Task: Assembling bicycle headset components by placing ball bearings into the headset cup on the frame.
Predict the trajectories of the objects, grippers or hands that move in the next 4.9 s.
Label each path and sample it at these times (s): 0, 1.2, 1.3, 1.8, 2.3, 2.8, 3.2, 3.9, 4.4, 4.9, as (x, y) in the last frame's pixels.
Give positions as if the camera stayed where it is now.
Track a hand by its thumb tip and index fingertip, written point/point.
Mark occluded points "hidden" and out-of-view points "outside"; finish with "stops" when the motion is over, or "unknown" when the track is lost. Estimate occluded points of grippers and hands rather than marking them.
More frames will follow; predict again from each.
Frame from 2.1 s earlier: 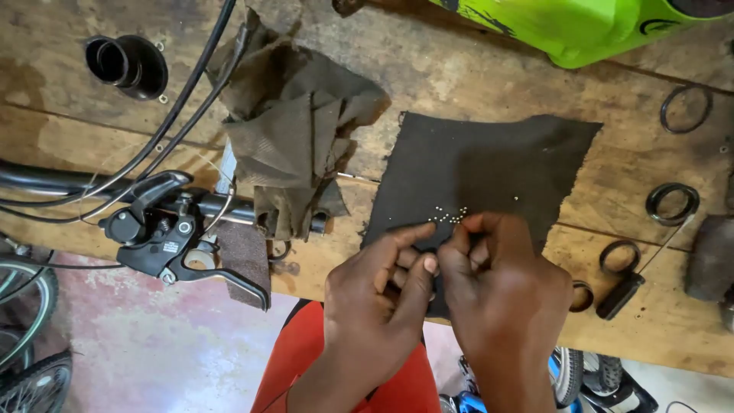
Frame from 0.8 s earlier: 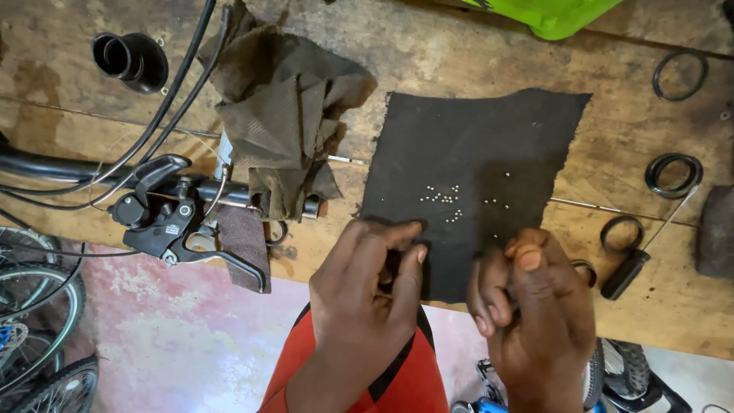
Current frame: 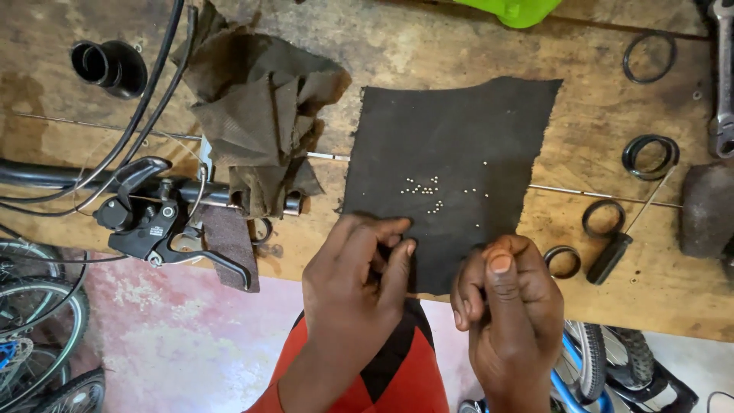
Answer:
small steel ball bearing: (499, 252) (486, 254) (486, 254) (481, 254) (503, 260) (500, 265) (482, 263) (474, 249) (569, 139) outside
left hand: (406, 240)/(405, 234) (439, 216)/(433, 203) (436, 221)/(431, 201) (437, 216)/(431, 215) (424, 227)/(419, 226) (390, 239)/(386, 224) (385, 236)/(373, 203) (398, 270)/(366, 203) (468, 172)/(445, 122) (505, 74)/(486, 56)
right hand: (497, 254)/(481, 267) (490, 257)/(471, 276) (488, 257)/(471, 279) (484, 258)/(467, 278) (504, 265)/(481, 271) (499, 266)/(487, 279) (483, 264)/(479, 272) (475, 254)/(463, 263) (589, 143)/(576, 154) outside

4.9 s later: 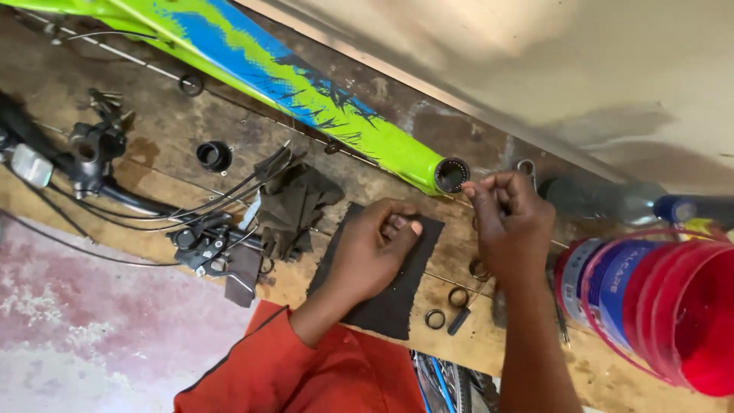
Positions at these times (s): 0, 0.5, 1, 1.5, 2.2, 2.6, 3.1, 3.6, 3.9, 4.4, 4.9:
small steel ball bearing: (463, 186) (448, 173) (445, 170) (447, 171) hidden hidden hidden hidden hidden hidden hidden
left hand: (414, 225)/(411, 212) (394, 214)/(396, 206) (383, 209)/(387, 206) (382, 206)/(388, 205) (388, 203)/(393, 200) (395, 201)/(401, 196) (393, 202)/(400, 198) (389, 201)/(397, 199) (390, 204)/(398, 202) (384, 205)/(393, 204) (383, 206)/(392, 205)
right hand: (473, 187)/(483, 189) (457, 170)/(471, 161) (450, 164)/(477, 160) (449, 165)/(468, 155) (485, 141)/(493, 135) (432, 211)/(449, 175) (451, 206)/(462, 175) (434, 204)/(449, 176) (428, 205)/(445, 180) (427, 202)/(442, 181) (425, 197)/(442, 178)

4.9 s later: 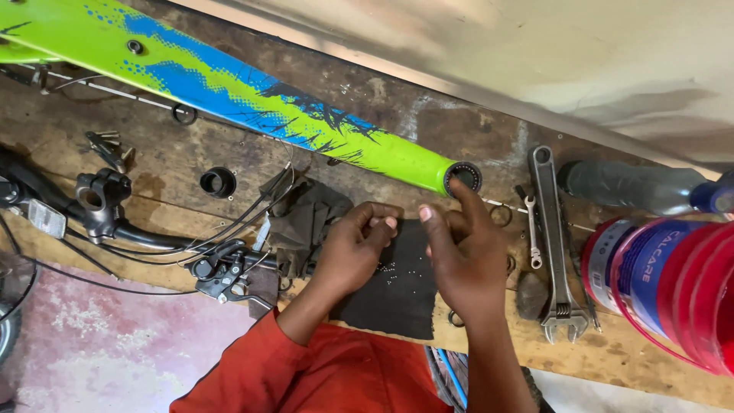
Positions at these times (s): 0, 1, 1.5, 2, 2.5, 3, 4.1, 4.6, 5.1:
left hand: (389, 219)/(398, 214) (387, 225)/(398, 219) (390, 235)/(400, 229) (383, 218)/(391, 216) (387, 222)/(390, 217) (387, 226)/(392, 220) (356, 247)/(370, 221) (351, 276)/(354, 245) (358, 277)/(358, 246)
right hand: (430, 211)/(447, 186) (440, 209)/(455, 181) (460, 227)/(475, 195) (431, 232)/(449, 195) (428, 219)/(453, 190) (432, 212)/(457, 185) (411, 290)/(424, 266) (392, 279)/(395, 257) (391, 273)/(385, 250)

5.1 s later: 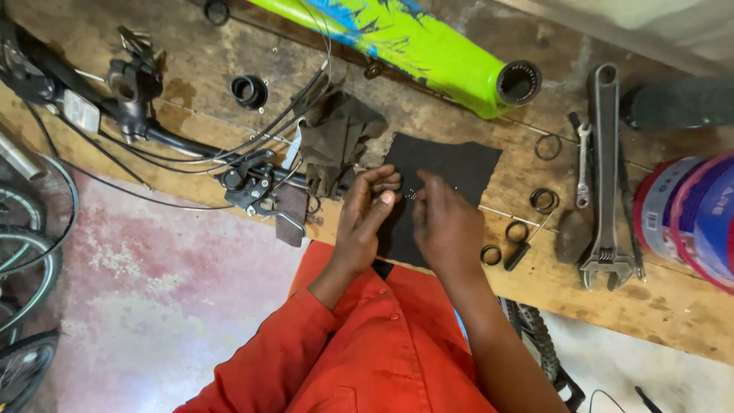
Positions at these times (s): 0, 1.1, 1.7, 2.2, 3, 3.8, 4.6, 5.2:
small steel ball bearing: (417, 194) (520, 82) (508, 78) hidden hidden hidden hidden hidden
left hand: (389, 195)/(390, 169) (404, 183)/(404, 172) (398, 179)/(404, 172) stops
right hand: (422, 202)/(418, 174) (534, 94)/(559, 61) (518, 84)/(526, 55) (539, 79)/(561, 51) (476, 125)/(506, 83) (497, 127)/(519, 91) (510, 140)/(510, 107) (487, 130)/(503, 100)

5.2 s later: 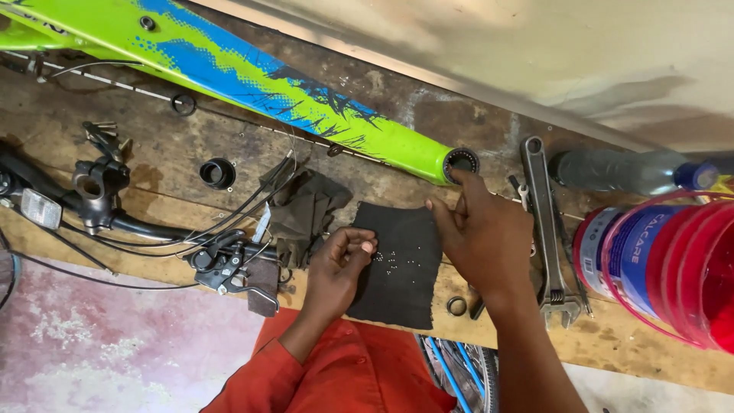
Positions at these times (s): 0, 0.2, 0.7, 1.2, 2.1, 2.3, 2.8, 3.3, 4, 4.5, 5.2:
right hand: (440, 201)/(451, 175) (436, 199)/(451, 176) (438, 184)/(460, 173) (423, 186)/(449, 172) (416, 184)/(451, 172) (418, 179)/(455, 169) (412, 184)/(454, 171) (431, 159)/(450, 163) (406, 188)/(447, 175) (440, 191)/(475, 175) (452, 220)/(465, 177)

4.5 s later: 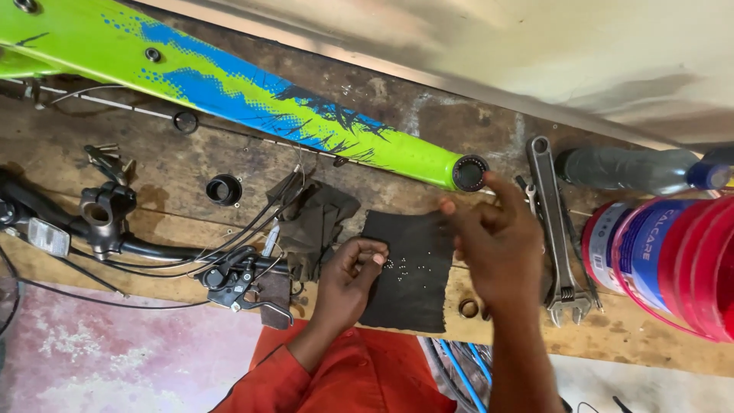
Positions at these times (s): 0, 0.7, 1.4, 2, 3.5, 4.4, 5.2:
right hand: (451, 201)/(484, 181) (462, 226)/(474, 182) (478, 215)/(485, 172) (473, 219)/(478, 171) (464, 221)/(481, 167) (444, 222)/(472, 169) (483, 185)/(460, 170)

